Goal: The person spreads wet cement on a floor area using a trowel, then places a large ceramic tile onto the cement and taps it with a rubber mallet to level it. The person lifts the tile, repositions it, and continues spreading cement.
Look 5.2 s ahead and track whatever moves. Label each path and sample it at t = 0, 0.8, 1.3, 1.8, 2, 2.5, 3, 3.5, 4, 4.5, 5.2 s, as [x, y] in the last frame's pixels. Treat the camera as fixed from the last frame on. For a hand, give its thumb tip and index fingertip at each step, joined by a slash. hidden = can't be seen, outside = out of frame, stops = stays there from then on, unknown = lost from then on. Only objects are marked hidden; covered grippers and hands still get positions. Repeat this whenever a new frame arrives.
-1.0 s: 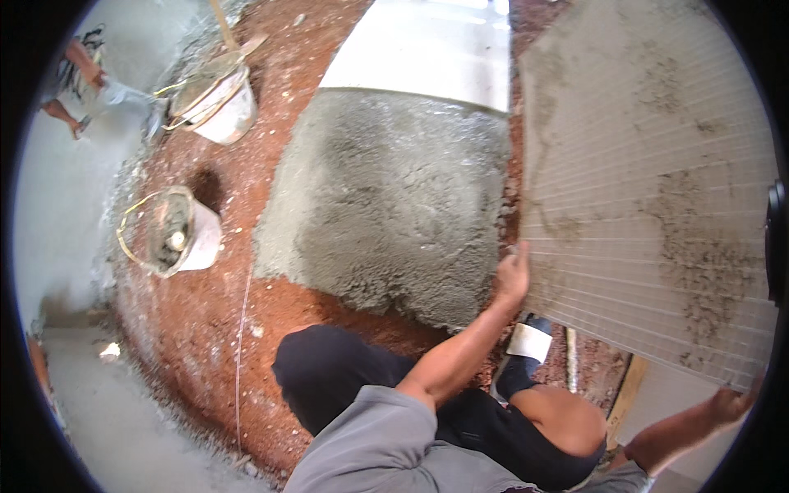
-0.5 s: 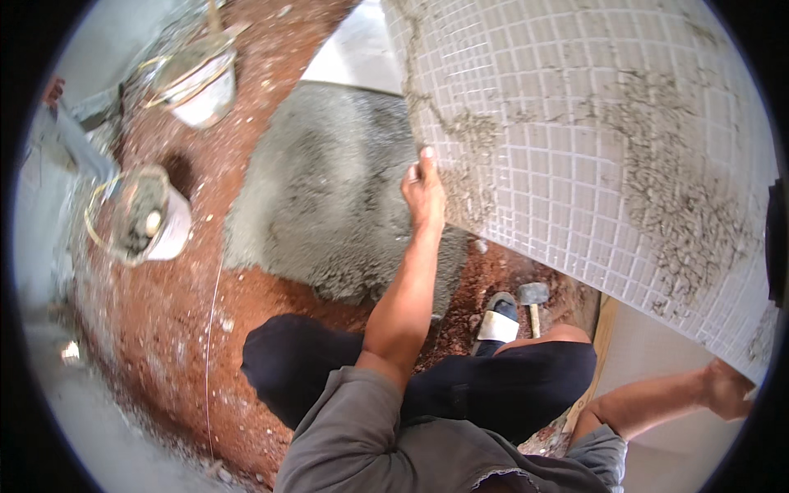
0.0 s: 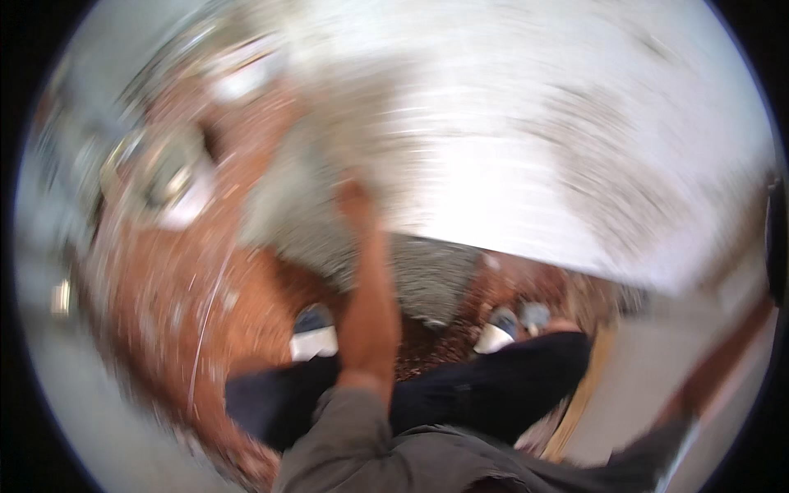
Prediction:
large cement-smeared ceramic tile: [530, 123] [542, 158] [543, 186] [562, 198] [572, 202] [571, 207] stops
wooden-handled trowel: [173, 182] [173, 182] [173, 182] [173, 182] [173, 182] [173, 182] [173, 182] [173, 182] [173, 182] [173, 182] [155, 178]
left hand: [352, 183]/[348, 181] [344, 168]/[320, 171] [428, 136]/[402, 143] [454, 137]/[438, 146] [481, 151]/[463, 163] [490, 172]/[472, 189] [491, 190]/[465, 188] [492, 189]/[476, 189] [374, 166]/[356, 159] [189, 283]/[187, 290] [135, 235]/[146, 226]
right hand: [768, 203]/[752, 190] [605, 248]/[584, 251] [588, 257]/[566, 269] [610, 263]/[593, 275] [614, 275]/[602, 287] [620, 284]/[613, 292] [616, 288]/[607, 301] [618, 319]/[613, 328] [553, 350]/[554, 350] [474, 171]/[479, 162] [168, 198]/[176, 192]

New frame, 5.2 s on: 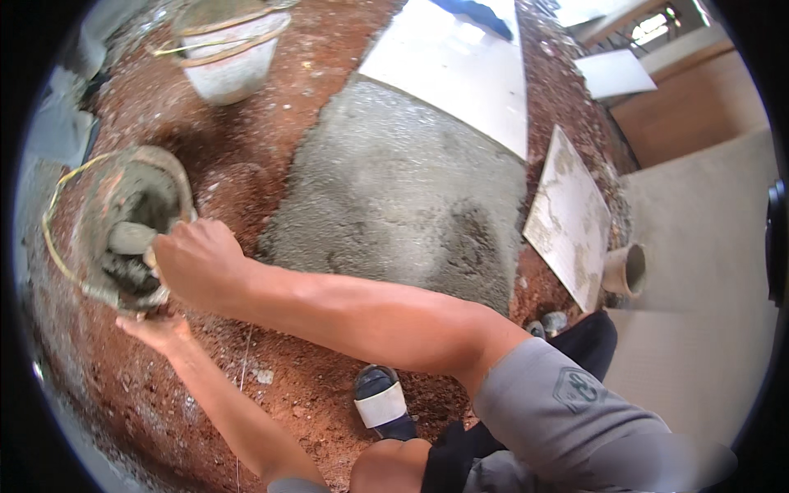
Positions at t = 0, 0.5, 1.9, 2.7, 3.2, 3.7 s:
wooden-handled trowel: [138, 243] [153, 208] [377, 262] [462, 228] [493, 211] [481, 259]
mortar bucket with yellow handle: [133, 228] [159, 294] [153, 291] stops
left hand: [115, 324]/[123, 298] [171, 394]/[185, 371] [278, 387]/[273, 365] [424, 367]/[420, 350] [412, 377]/[409, 371] [414, 381]/[410, 375]
right hand: [173, 277]/[180, 263] [221, 232]/[218, 208] [430, 328]/[424, 302] [485, 264]/[492, 264] [501, 232]/[508, 241] [494, 289]/[503, 298]

